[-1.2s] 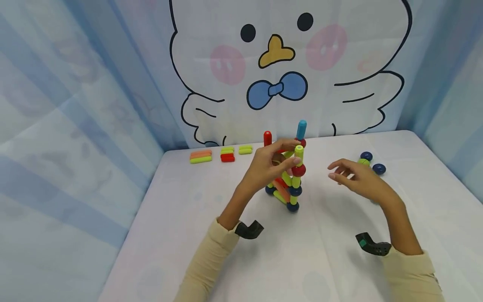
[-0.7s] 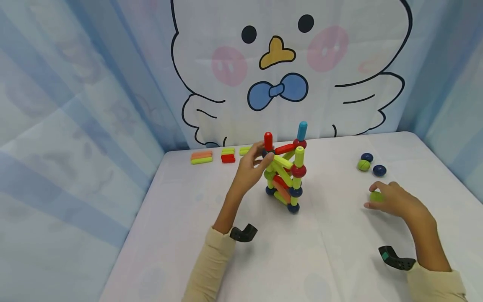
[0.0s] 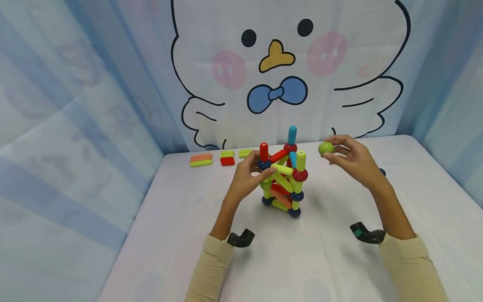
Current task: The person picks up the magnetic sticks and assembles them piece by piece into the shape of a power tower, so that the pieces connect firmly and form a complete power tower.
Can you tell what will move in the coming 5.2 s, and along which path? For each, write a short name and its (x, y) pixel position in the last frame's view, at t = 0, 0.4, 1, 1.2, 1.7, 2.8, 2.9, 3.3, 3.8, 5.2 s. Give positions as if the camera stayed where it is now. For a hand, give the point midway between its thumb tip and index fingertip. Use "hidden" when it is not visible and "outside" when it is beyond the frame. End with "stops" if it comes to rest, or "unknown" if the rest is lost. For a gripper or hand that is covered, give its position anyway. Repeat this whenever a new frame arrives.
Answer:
magnetic stick tower: (282, 178) (282, 178) (282, 180) (281, 181) (281, 183) (282, 187) (282, 187) (282, 188) (280, 193) (282, 183)
green magnetic ball: (326, 149) (295, 118) (286, 121) (285, 122) (274, 126) (265, 132) (265, 132) (263, 134) (257, 143) (258, 151)
green magnetic ball: hidden hidden hidden hidden (360, 169) (302, 145) (300, 146) (303, 146) (302, 145) (280, 127)
dark blue magnetic ball: (383, 172) (383, 172) (383, 172) (383, 172) (383, 172) (383, 172) (383, 172) (383, 172) hidden (305, 147)
left hand: (272, 162) (274, 164) (274, 166) (274, 167) (270, 175) (266, 163) (267, 163) (266, 165) (269, 173) (273, 175)
right hand: (325, 150) (299, 118) (320, 133) (347, 147) (357, 169) (304, 145) (304, 146) (310, 143) (369, 157) (308, 147)

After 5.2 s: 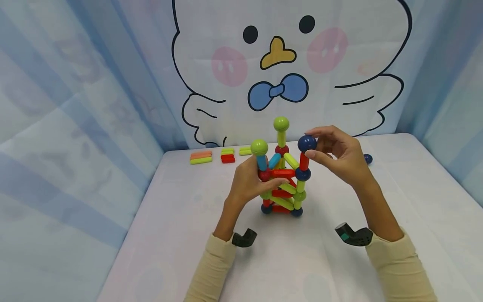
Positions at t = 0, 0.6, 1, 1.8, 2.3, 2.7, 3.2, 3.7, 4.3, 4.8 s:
green magnetic ball: (259, 148) (259, 147) (258, 147) (259, 148) (259, 148) (259, 148) (258, 151) (257, 152) (258, 150) (266, 140)
green magnetic ball: (281, 124) (281, 124) (281, 124) (284, 125) (284, 125) (283, 124) (284, 124) (283, 125) (289, 126) (310, 128)
dark blue magnetic ball: (307, 143) (308, 146) (307, 146) (308, 149) (308, 148) (309, 149) (308, 148) (307, 150) (309, 154) (311, 159)
long lime green stick: (201, 160) (201, 160) (202, 160) (207, 159) (246, 140) (267, 143) (270, 145) (271, 149) (275, 149) (288, 146)
left hand: (274, 172) (229, 167) (199, 163) (207, 164) (250, 149) (264, 153) (266, 154) (268, 155) (223, 152) (204, 160)
right hand: (310, 144) (305, 170) (305, 174) (312, 171) (295, 142) (286, 142) (285, 141) (284, 142) (287, 148) (302, 155)

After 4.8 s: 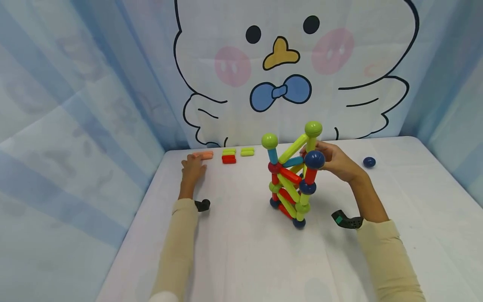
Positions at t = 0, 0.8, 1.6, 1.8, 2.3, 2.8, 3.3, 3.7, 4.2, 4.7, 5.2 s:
magnetic stick tower: (291, 181) (294, 181) (294, 181) (294, 181) (294, 181) (295, 181) (298, 182) (298, 182) (281, 180) (282, 178) (279, 181)
green magnetic ball: (269, 141) (273, 137) (274, 137) (273, 137) (273, 137) (275, 137) (278, 136) (280, 132) (281, 129) (297, 128) (298, 134)
green magnetic ball: (313, 129) (319, 129) (319, 129) (318, 128) (319, 129) (318, 129) (324, 133) (325, 142) (307, 156) (304, 160) (288, 167)
dark blue magnetic ball: (314, 160) (315, 160) (315, 159) (314, 159) (314, 159) (313, 160) (309, 161) (288, 162) (259, 154) (262, 143) (257, 141)
long lime green stick: (293, 148) (296, 148) (298, 146) (299, 145) (299, 145) (300, 145) (304, 146) (304, 149) (291, 156) hidden hidden
long orange stick: (204, 157) (211, 160) (285, 169) (289, 167) (293, 164) (296, 166) (293, 164) (283, 155) (274, 153) (284, 149) (283, 152)
left hand: (206, 160) (215, 164) (287, 165) (291, 164) (290, 162) (279, 145) (258, 147) (219, 165) (207, 158) (208, 162) (210, 154)
right hand: (305, 157) (311, 157) (312, 158) (311, 158) (311, 158) (312, 159) (314, 163) (312, 169) (292, 178) (291, 178) (297, 185)

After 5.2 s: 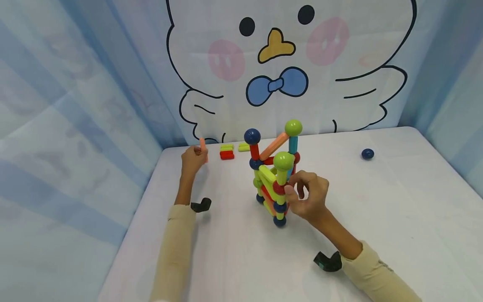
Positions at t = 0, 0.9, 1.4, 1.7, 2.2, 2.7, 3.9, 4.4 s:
long orange stick: (203, 148) (252, 163) (256, 161) (262, 161) (261, 162) (261, 162) (262, 161) (266, 164)
short red stick: (227, 157) (227, 157) (227, 157) (227, 157) (227, 157) (226, 157) (251, 118) (269, 128)
left hand: (208, 150) (266, 162) (257, 158) (229, 150) (227, 157) (230, 159) (259, 123) (271, 128)
right hand: (293, 180) (294, 154) stops

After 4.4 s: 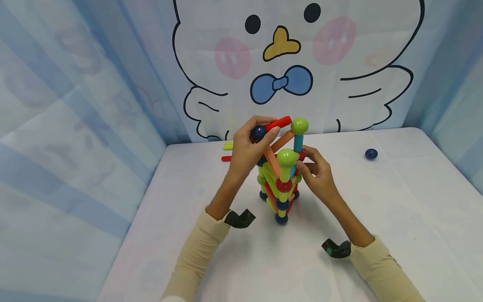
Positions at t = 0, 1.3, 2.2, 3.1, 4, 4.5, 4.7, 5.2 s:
green magnetic ball: (300, 126) (300, 127) (301, 127) (300, 128) (305, 134) (308, 138) stops
green magnetic ball: (287, 159) (284, 159) (282, 159) (281, 159) (266, 154) (260, 147) stops
dark blue magnetic ball: (258, 133) (257, 133) (258, 132) (258, 132) (266, 124) (274, 120) stops
long lime green stick: hidden (294, 157) (294, 158) (294, 158) (286, 160) (283, 158) stops
short red stick: (227, 159) (230, 161) (254, 146) (266, 146) (263, 137) (266, 132) stops
left hand: (276, 126) (234, 161) (253, 145) (263, 148) (232, 148) (236, 150) (235, 150) (235, 155)
right hand: (298, 155) (294, 159) (294, 161) (295, 161) (296, 165) (295, 166) (292, 166) (290, 169)

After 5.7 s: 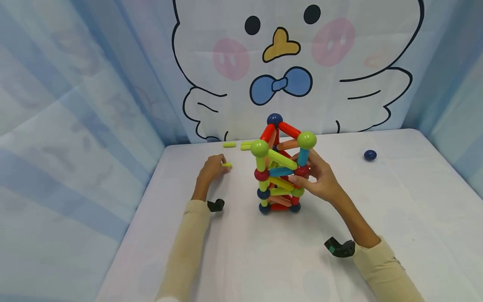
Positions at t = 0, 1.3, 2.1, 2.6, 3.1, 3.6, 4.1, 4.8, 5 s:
short lime green stick: (226, 165) (282, 140) (280, 146) stops
short lime green stick: (246, 148) (246, 148) (246, 148) (246, 148) (246, 148) (249, 153) (259, 114) (272, 103) (272, 103)
left hand: (230, 165) (282, 141) (287, 146) (241, 129) (245, 149) (248, 155) (261, 121) (272, 109) (273, 109)
right hand: (293, 167) (300, 159) (297, 160) (296, 167) (298, 169) (297, 169) stops

